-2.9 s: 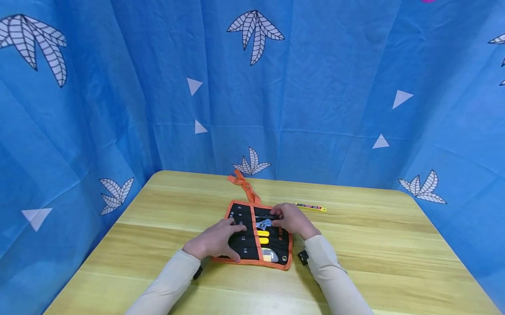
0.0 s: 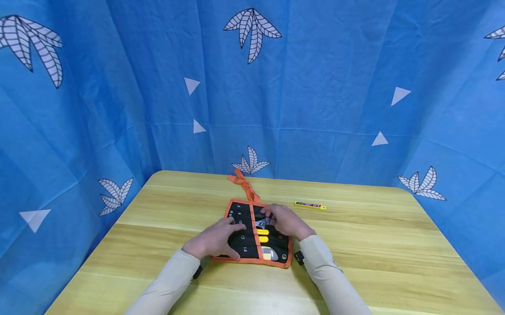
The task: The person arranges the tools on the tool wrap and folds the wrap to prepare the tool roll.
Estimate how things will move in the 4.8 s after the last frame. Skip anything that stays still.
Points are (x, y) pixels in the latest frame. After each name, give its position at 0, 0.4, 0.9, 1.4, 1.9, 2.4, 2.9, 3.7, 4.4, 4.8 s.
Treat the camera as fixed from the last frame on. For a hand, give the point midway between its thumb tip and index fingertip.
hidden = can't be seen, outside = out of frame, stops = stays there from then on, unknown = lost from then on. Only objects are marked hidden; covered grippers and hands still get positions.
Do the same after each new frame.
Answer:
right hand: (268, 216) (267, 215) (267, 216) (268, 219) (266, 219) (267, 217) (283, 208) (314, 203) (320, 205) (319, 207)

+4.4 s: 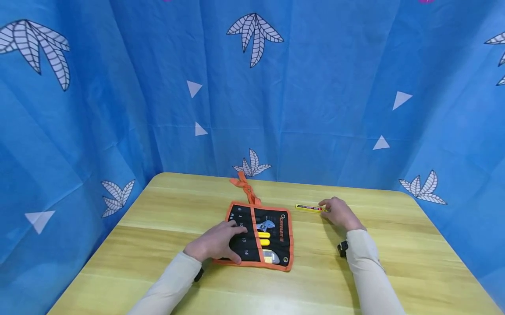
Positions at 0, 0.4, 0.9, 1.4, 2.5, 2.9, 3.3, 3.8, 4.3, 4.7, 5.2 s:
slim yellow blade case: (311, 208) (311, 208) (311, 208) (310, 207) (293, 207) (285, 208) (278, 208) (274, 208) (272, 209) stops
right hand: (321, 208) (320, 210) (320, 210) (319, 209) (303, 208) (295, 208) (287, 208) (283, 208) (281, 209) stops

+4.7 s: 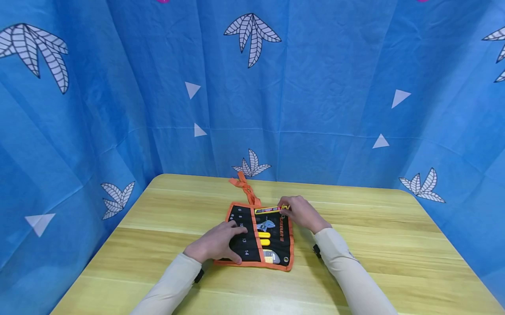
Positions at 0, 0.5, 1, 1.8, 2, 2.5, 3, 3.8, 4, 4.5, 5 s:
right hand: (280, 209) (279, 212) (278, 215) (276, 213) (274, 213) (277, 214) (279, 216) (274, 215) (273, 215) (271, 215) (269, 214)

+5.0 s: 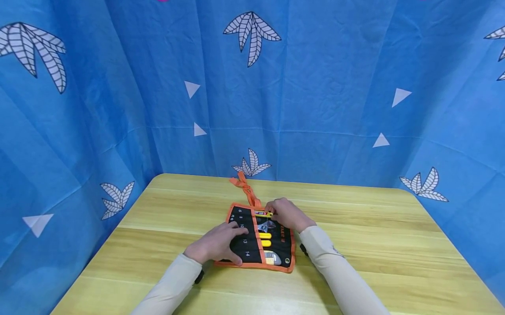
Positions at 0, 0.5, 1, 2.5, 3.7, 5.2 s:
left hand: (248, 245) (248, 245) (248, 246) (248, 246) (248, 246) (245, 263)
right hand: (269, 214) (271, 214) (271, 213) (265, 213) (266, 213) (275, 266)

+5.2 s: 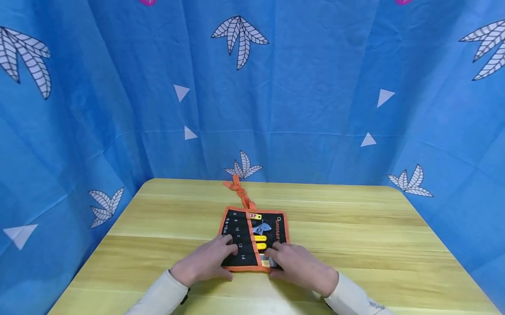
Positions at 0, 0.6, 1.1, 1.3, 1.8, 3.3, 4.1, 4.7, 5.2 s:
left hand: (239, 266) (238, 261) (237, 259) (237, 258) (237, 255) (239, 247) (238, 245) (239, 252) (240, 255)
right hand: (268, 267) (272, 262) (272, 260) (273, 257) (275, 253) (274, 248) (275, 245) (276, 250) (276, 253)

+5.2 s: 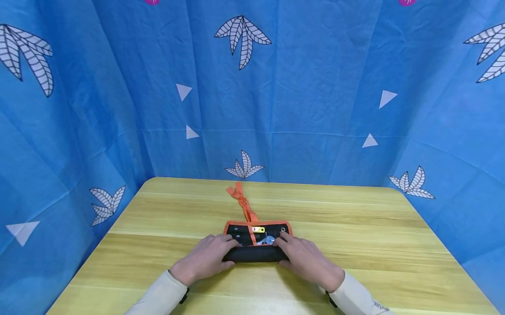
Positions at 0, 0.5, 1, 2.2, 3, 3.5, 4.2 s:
left hand: (240, 255) (240, 251) (240, 245) (238, 244) (240, 243) (239, 241) (238, 238)
right hand: (277, 254) (277, 253) (279, 246) (283, 241) stops

